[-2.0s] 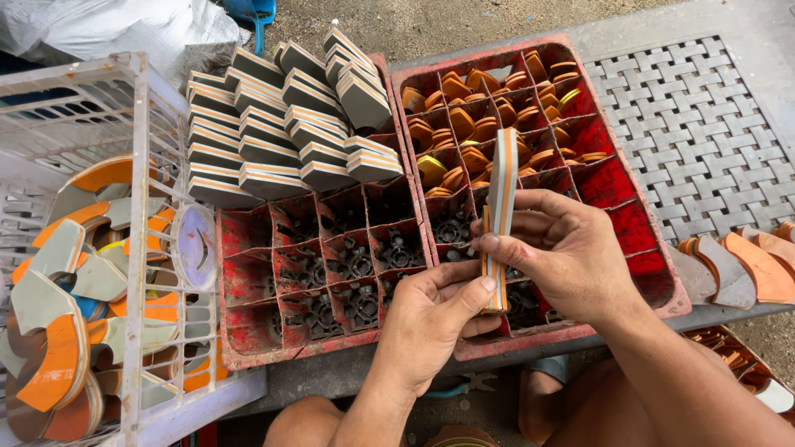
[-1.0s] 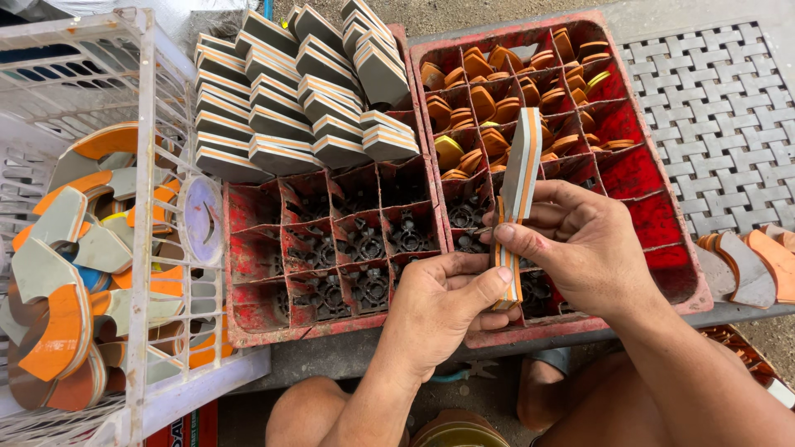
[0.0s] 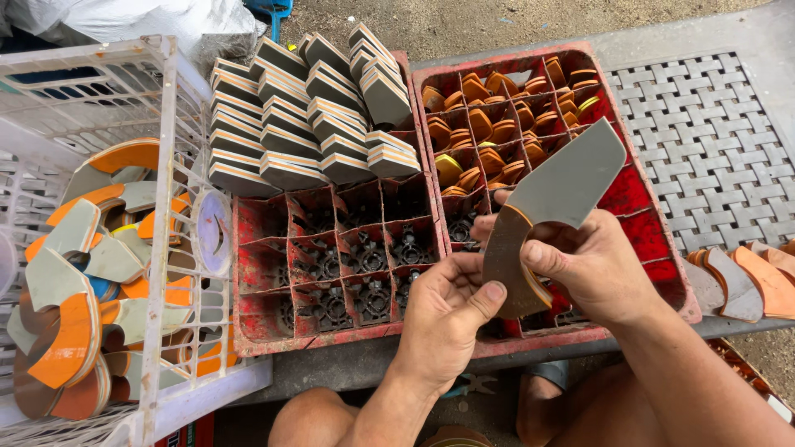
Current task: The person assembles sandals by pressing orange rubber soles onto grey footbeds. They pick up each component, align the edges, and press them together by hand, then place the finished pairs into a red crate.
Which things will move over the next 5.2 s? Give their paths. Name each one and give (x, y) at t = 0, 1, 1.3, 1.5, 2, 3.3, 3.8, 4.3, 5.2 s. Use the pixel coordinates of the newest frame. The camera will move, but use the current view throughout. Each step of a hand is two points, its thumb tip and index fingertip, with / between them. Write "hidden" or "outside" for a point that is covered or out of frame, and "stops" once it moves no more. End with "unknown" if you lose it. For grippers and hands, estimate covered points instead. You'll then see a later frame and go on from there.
grey footbed with orange-brown soles attached: (540, 211) (500, 210) (503, 214) (502, 215) (482, 199) (513, 287) (535, 331) (474, 326) (520, 334)
left hand: (502, 282)/(501, 266) (524, 310)/(504, 260) (526, 308)/(510, 259) (527, 314)/(510, 260) (508, 270)/(478, 233) (473, 251)/(519, 302) (503, 281)/(540, 315) (481, 288)/(500, 309) (456, 283)/(487, 317)
right hand: (521, 244)/(506, 211) (513, 270)/(498, 253) (516, 268)/(497, 254) (518, 268)/(498, 254) (506, 251)/(494, 225) (557, 293)/(502, 262) (622, 243)/(521, 304) (506, 259)/(481, 297) (583, 250)/(469, 271)

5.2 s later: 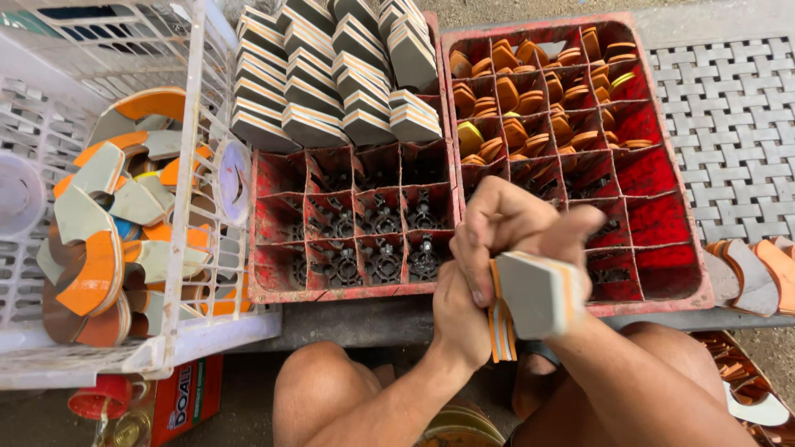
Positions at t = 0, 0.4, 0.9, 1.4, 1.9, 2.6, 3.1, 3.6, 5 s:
grey footbed with orange-brown soles attached: (528, 302) (106, 216) (39, 191) hidden hidden hidden hidden hidden hidden
grey layered footbed with orange stripe: (415, 124) (415, 124) (415, 124) (415, 124) (415, 124) (415, 124) (412, 103) (401, 109) (363, 69)
left hand: (467, 249)/(496, 285) (59, 276)/(140, 263) (81, 251)/(105, 260) (232, 213)/(221, 217) (418, 110)/(376, 114) (416, 109)/(381, 118) (415, 100)/(381, 100) (408, 105)/(382, 109) (341, 64)/(324, 79)
right hand: (608, 214)/(484, 233) (767, 106)/(710, 148) (671, 152)/(671, 177) (667, 150)/(665, 175) (574, 153)/(590, 169) (555, 162)/(574, 172) (448, 84)/(443, 71) (401, 111)/(359, 85) (432, 83)/(414, 71)

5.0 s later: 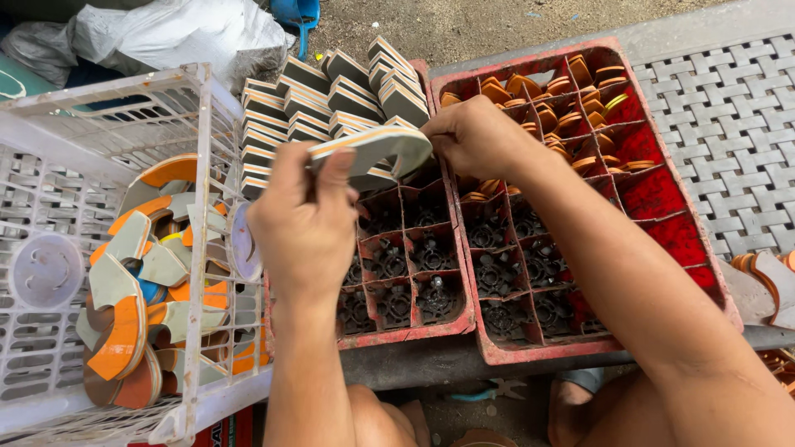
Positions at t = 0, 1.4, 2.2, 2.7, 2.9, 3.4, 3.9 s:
grey layered footbed with orange stripe: (366, 151) (412, 212) (416, 213) (460, 173) (473, 171) (417, 162) (416, 216)
curved orange rubber sole: hidden hidden hidden hidden hidden (485, 172) (532, 154)
left hand: (347, 153)/(333, 163) (422, 239)/(431, 226) (421, 240)/(431, 232) (461, 201)/(459, 195) (464, 201)/(457, 196) (428, 187)/(428, 182) (449, 203)/(433, 201)
right hand: (431, 143)/(414, 135) (495, 190)/(488, 184) (494, 178)/(474, 164) (499, 186)/(471, 173) (499, 164)/(494, 143) (514, 147)/(507, 132) (570, 98)/(557, 101)

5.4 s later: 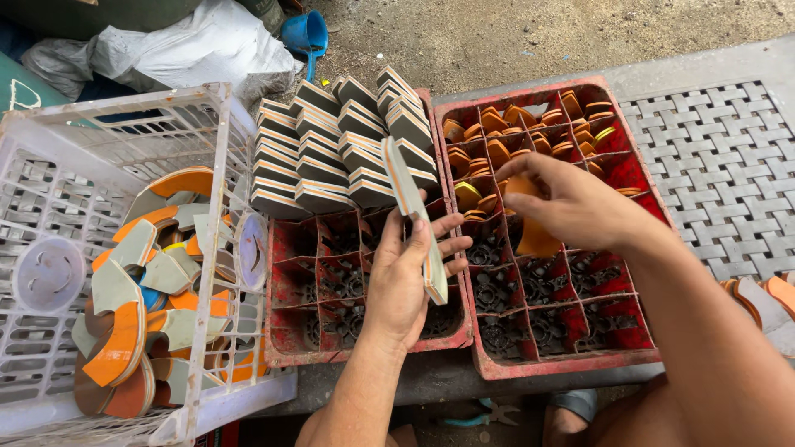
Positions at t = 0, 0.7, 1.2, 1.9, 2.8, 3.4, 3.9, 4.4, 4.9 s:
grey layered footbed with orange stripe: (414, 214) (456, 232) (519, 203) (533, 207) (511, 201) (514, 212) (518, 209) (536, 195) (510, 213)
curved orange rubber sole: (532, 220) (508, 228) (488, 235) (485, 245) (485, 237) (483, 238) (483, 238) (502, 254) (514, 265)
left hand: (420, 221)/(425, 193) (463, 243)/(487, 232) (496, 272)/(481, 243) (499, 272)/(483, 251) (491, 272)/(487, 253) (487, 271)/(489, 255) (488, 273)/(486, 251) (494, 276)/(504, 268) (515, 312)/(511, 264)
right hand: (504, 199)/(503, 176) (469, 270)/(477, 235) (501, 247)/(489, 226) (501, 243)/(493, 229) (493, 243)/(487, 227) (490, 255)/(486, 240) (496, 250)/(488, 236) (524, 238)/(495, 220) (518, 252)/(479, 245)

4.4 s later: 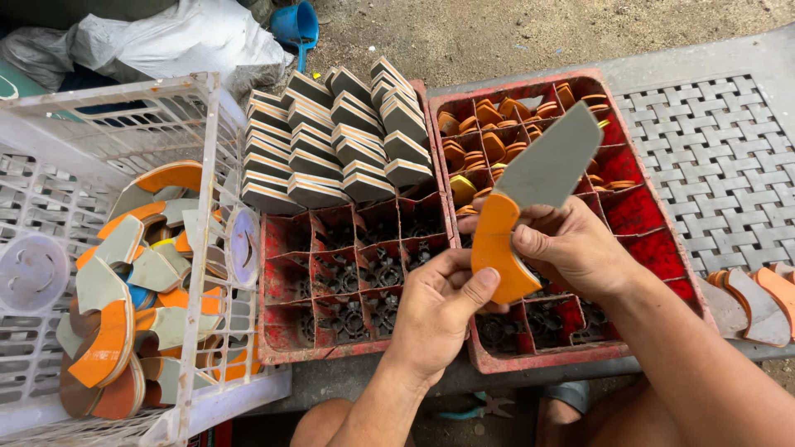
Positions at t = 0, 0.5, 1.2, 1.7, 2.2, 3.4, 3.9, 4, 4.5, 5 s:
grey layered footbed with orange stripe: (534, 189) (508, 206) (497, 201) (498, 201) (502, 209) (531, 200) (533, 198) (530, 219) (378, 205) (377, 213)
curved orange rubber sole: (499, 248) (511, 259) (511, 259) (515, 261) (473, 264) (499, 260) (492, 257) (480, 252) (402, 252) (402, 253)
left hand: (491, 270)/(501, 262) (512, 306)/(509, 258) (525, 302)/(502, 242) (525, 304)/(504, 248) (502, 275)/(496, 261) (498, 262)/(494, 257) (491, 260)/(490, 245) (504, 272)/(487, 239) (393, 228)/(402, 209) (397, 234)/(406, 210)
right hand: (521, 232)/(492, 214) (516, 246)/(476, 239) (508, 240)/(485, 238) (513, 240)/(486, 233) (512, 237)/(502, 219) (499, 234)/(479, 218) (492, 235)/(478, 225) (480, 241)/(475, 223) (494, 207)/(489, 195) (483, 170)/(484, 164)

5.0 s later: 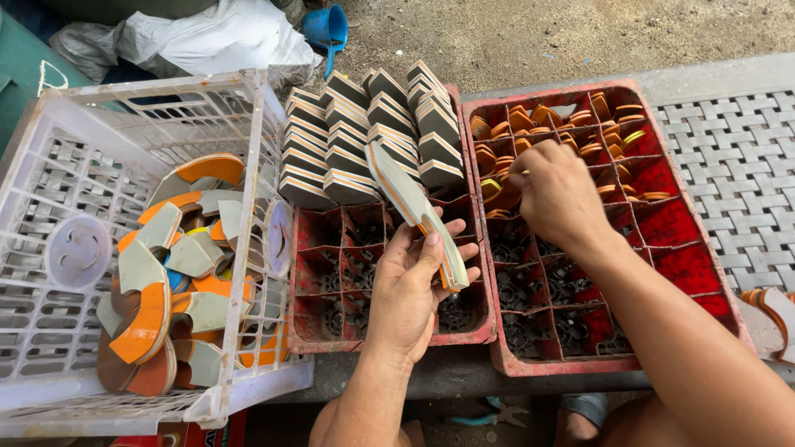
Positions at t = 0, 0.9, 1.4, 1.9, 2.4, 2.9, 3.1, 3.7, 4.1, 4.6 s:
grey layered footbed with orange stripe: (414, 211) (466, 224) (495, 236) (495, 238) (493, 230) (495, 229) (486, 223) (488, 228) (509, 244) (529, 209)
curved orange rubber sole: (436, 252) (475, 284) (499, 302) (499, 303) (499, 285) (499, 285) (492, 277) (491, 280) (503, 301) (501, 270)
curved orange rubber sole: (506, 189) (608, 246) (521, 284) (518, 285) (521, 286) (519, 283) (512, 274) (513, 276) (526, 305) (530, 269)
left hand: (433, 233)/(442, 210) (473, 252)/(492, 244) (496, 267)/(507, 249) (496, 270)/(508, 251) (513, 289)/(519, 255) (514, 286)/(516, 258) (504, 283)/(509, 245) (506, 285)/(512, 251) (520, 306)/(520, 255) (520, 289)/(518, 272)
right hand: (516, 175)/(518, 170) (612, 232)/(590, 189) (524, 269)/(518, 238) (519, 269)/(514, 239) (517, 264)/(520, 239) (516, 268)/(515, 244) (526, 324)/(515, 204) (508, 341)/(508, 217) (532, 260)/(503, 241) (540, 236)/(532, 223)

